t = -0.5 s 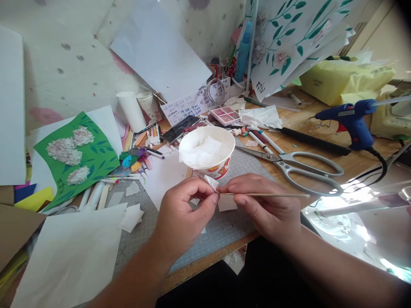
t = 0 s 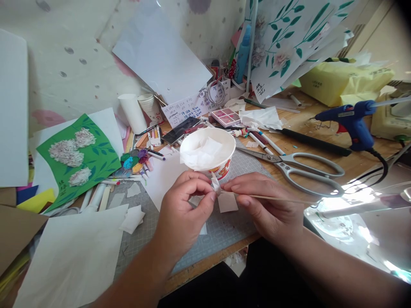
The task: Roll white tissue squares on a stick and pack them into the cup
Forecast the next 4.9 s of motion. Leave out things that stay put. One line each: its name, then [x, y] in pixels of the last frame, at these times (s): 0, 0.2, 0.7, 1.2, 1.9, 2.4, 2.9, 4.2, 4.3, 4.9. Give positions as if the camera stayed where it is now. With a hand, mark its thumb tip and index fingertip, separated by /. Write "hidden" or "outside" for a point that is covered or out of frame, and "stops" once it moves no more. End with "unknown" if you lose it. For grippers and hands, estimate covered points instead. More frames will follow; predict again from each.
flat wooden stick: [268, 198] [269, 199] [269, 192] [270, 192] [264, 202] [265, 184] [275, 165] [248, 129] [256, 126] [254, 175]
white tissue square: [215, 183] [217, 182] [216, 184] [217, 184] [215, 189] [219, 188] [219, 195] [210, 187] [210, 186] [207, 185]
left hand: [211, 190]/[215, 199] [211, 190]/[215, 198] [214, 192]/[219, 200] [214, 192]/[220, 200] [211, 194]/[214, 203] [210, 193]/[211, 200] [207, 196]/[203, 201] [207, 188]/[209, 186] [207, 186]/[208, 185] [204, 184]/[203, 184]
right hand: [236, 198]/[228, 194] [238, 201]/[230, 194] [239, 195]/[234, 192] [238, 195]/[232, 192] [232, 203]/[223, 199] [239, 189]/[232, 190] [266, 163]/[264, 165] [225, 135]/[220, 137] [229, 135]/[223, 137] [222, 177]/[213, 180]

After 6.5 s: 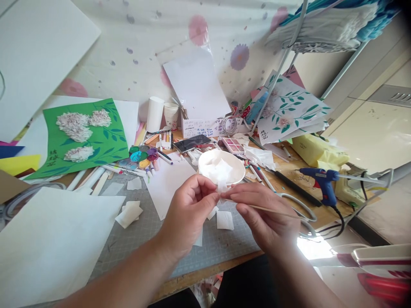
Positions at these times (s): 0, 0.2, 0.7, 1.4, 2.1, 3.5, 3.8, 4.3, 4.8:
flat wooden stick: [266, 210] [271, 206] [261, 158] [277, 168] [243, 216] [253, 206] [257, 199] [258, 197] [264, 201]
white tissue square: [222, 187] [220, 187] [215, 184] [218, 171] hidden hidden hidden hidden hidden
left hand: [220, 192]/[215, 193] [227, 194]/[218, 204] [215, 193]/[211, 201] [204, 171]/[206, 176] [218, 209]/[225, 213] [218, 220]/[222, 225] [228, 222]/[220, 215] [215, 214]/[216, 209] [221, 210]/[223, 215]
right hand: [235, 206]/[230, 201] [239, 202]/[236, 196] [244, 157]/[240, 158] [261, 165]/[256, 166] [231, 225]/[230, 228] [238, 210]/[237, 215] [241, 203]/[239, 207] [246, 200]/[243, 201] [249, 205]/[249, 202]

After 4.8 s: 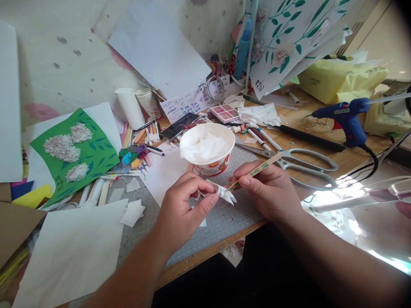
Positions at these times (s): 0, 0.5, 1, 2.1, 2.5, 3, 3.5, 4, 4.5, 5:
flat wooden stick: [256, 170] [253, 169] [250, 181] [253, 183] [252, 182] [288, 148] [277, 127] [237, 180] [242, 175] [242, 175]
white tissue square: [224, 194] [217, 191] [218, 197] [217, 199] [216, 198] [218, 192] [209, 192] [203, 196] [208, 194] [208, 194]
left hand: [211, 191]/[214, 196] [209, 193]/[209, 201] [210, 195]/[212, 202] [214, 193]/[211, 205] [212, 194]/[209, 204] [209, 194]/[203, 205] [202, 187]/[200, 199] [205, 187]/[203, 198] [209, 192]/[206, 196] [207, 192]/[205, 198]
right hand: [238, 180]/[239, 176] [233, 176]/[232, 176] [227, 187]/[224, 186] [234, 192]/[229, 191] [231, 188]/[225, 190] [263, 152]/[263, 150] [239, 138]/[236, 136] [218, 188]/[210, 186] [225, 184]/[221, 180] [225, 185]/[220, 182]

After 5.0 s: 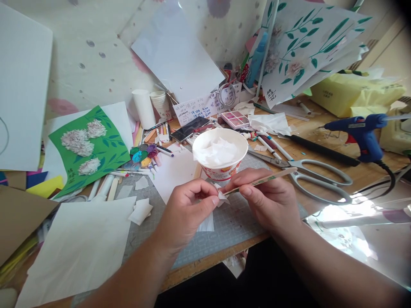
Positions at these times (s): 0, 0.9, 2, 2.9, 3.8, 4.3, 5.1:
flat wooden stick: [260, 181] [285, 128] [260, 179] [262, 183] [267, 186] stops
right hand: [241, 190]/[237, 186] [252, 136]/[248, 134] [246, 186]/[240, 182] [244, 189]/[239, 184] [244, 191]/[239, 186] [244, 192]/[241, 186] [246, 192]/[243, 186]

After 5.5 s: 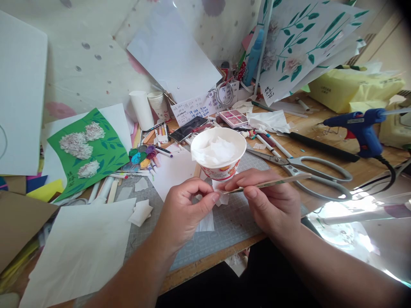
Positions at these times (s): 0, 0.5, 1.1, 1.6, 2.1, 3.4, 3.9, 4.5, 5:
flat wooden stick: [267, 184] [266, 184] [265, 184] [265, 188] [262, 192] [260, 191] [264, 180] [263, 122] [276, 157]
white tissue square: [222, 198] [222, 199] [221, 197] [223, 195] [222, 196] [219, 197] [214, 190] [200, 187] [212, 151]
left hand: [219, 192]/[216, 200] [219, 193]/[216, 200] [218, 192]/[215, 199] [215, 195]/[219, 201] [215, 195]/[220, 199] [216, 194]/[216, 198] [212, 196]/[211, 203] [201, 192]/[195, 202] [204, 147]/[203, 153]
right hand: [245, 191]/[240, 186] [244, 192]/[240, 186] [242, 191]/[238, 188] [241, 192]/[234, 190] [235, 194]/[229, 193] [234, 194]/[227, 192] [240, 185]/[234, 183] [244, 126]/[243, 129] [258, 160]/[254, 164]

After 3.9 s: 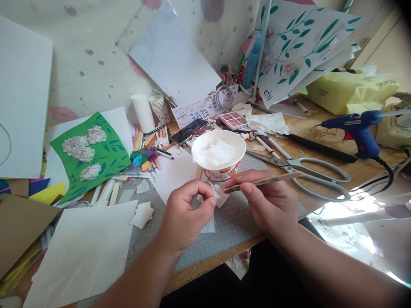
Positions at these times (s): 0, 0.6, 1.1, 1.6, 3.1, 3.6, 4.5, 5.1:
flat wooden stick: [263, 181] [261, 125] [275, 158] hidden [278, 176] [283, 189] [291, 213] [291, 203]
white tissue square: [215, 192] [201, 189] [212, 153] hidden hidden hidden hidden hidden
white tissue square: hidden [240, 182] [240, 182] [241, 180] [225, 201] [224, 204] [223, 205] [230, 213]
left hand: [213, 198]/[212, 205] [202, 193]/[197, 204] [205, 150]/[204, 155] [184, 154]/[187, 151] [233, 196]/[228, 199] [233, 199]/[230, 206] [233, 199]/[229, 208] [241, 216]/[237, 220]
right hand: [240, 186]/[235, 185] [243, 129]/[242, 131] [258, 162]/[254, 165] [241, 184]/[242, 187] [259, 183]/[255, 180] [252, 197]/[257, 189] [253, 214]/[256, 207] [261, 215]/[267, 209]

